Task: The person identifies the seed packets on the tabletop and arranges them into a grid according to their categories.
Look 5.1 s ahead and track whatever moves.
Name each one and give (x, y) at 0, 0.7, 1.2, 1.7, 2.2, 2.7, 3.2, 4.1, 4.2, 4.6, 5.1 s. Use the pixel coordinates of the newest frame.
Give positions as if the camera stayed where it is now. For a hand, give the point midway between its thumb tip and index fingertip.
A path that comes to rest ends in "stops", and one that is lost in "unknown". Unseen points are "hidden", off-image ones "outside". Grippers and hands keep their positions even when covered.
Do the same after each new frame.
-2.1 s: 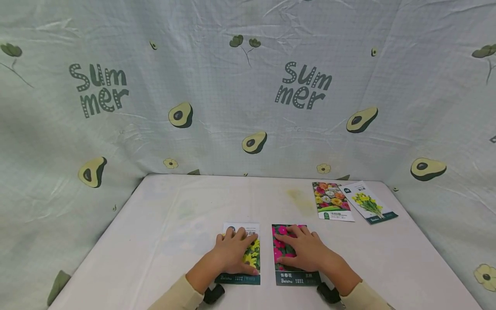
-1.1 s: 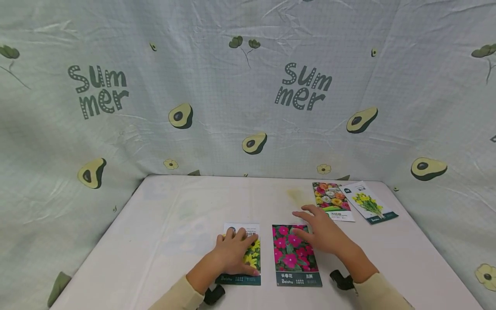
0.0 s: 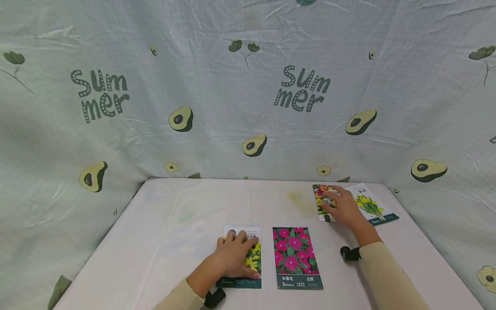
seed packet with multicolored flowers: (332, 203) (332, 203) (332, 202) (331, 203) (329, 205) (325, 207) (321, 208) (313, 203) (311, 202) (307, 202) (305, 202)
right hand: (319, 199) (321, 201) (321, 202) (319, 201) (315, 202) (311, 204) (308, 204) (299, 200) (298, 200) (294, 200) (291, 200)

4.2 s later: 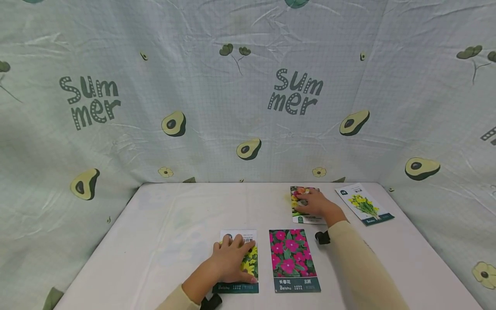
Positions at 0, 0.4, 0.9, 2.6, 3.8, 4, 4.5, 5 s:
seed packet with multicolored flowers: (307, 205) (303, 204) (300, 204) (283, 207) (270, 207) (267, 207) (261, 207) (257, 206)
right hand: (294, 202) (290, 202) (287, 202) (269, 204) (256, 204) (254, 205) (248, 205) (244, 205)

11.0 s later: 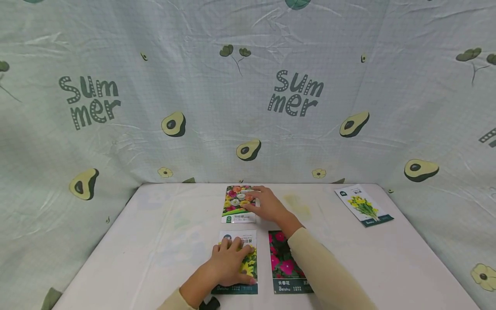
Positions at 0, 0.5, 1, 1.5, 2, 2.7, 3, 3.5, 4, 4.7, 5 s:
right hand: (242, 200) (258, 200) (277, 202) (297, 204) (322, 202) (341, 199) (347, 200) (352, 201) (350, 199) (346, 203) (345, 203)

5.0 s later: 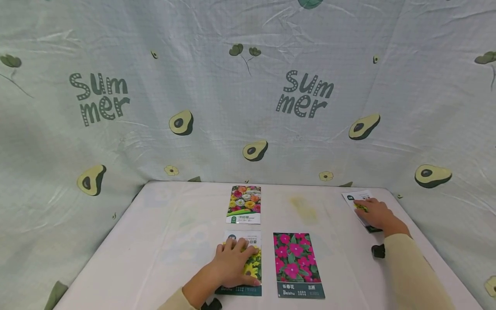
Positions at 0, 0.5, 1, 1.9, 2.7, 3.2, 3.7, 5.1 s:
white seed packet with yellow bouquet: (369, 211) (367, 212) (365, 213) (365, 213) (362, 213) (358, 214) (354, 215) (344, 214)
right hand: (353, 208) (350, 209) (349, 209) (348, 208) (344, 209) (341, 209) (336, 210) (327, 208)

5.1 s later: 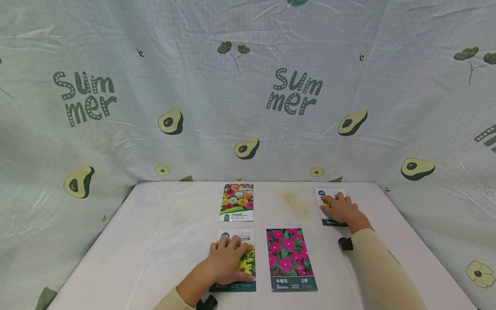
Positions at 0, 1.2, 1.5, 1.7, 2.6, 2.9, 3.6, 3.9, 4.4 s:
white seed packet with yellow bouquet: (335, 207) (323, 205) (320, 205) (318, 204) (311, 203) (309, 203) (304, 203) (302, 203) (299, 203)
right hand: (319, 203) (307, 200) (304, 200) (303, 200) (295, 199) (293, 199) (288, 199) (286, 199) (282, 199)

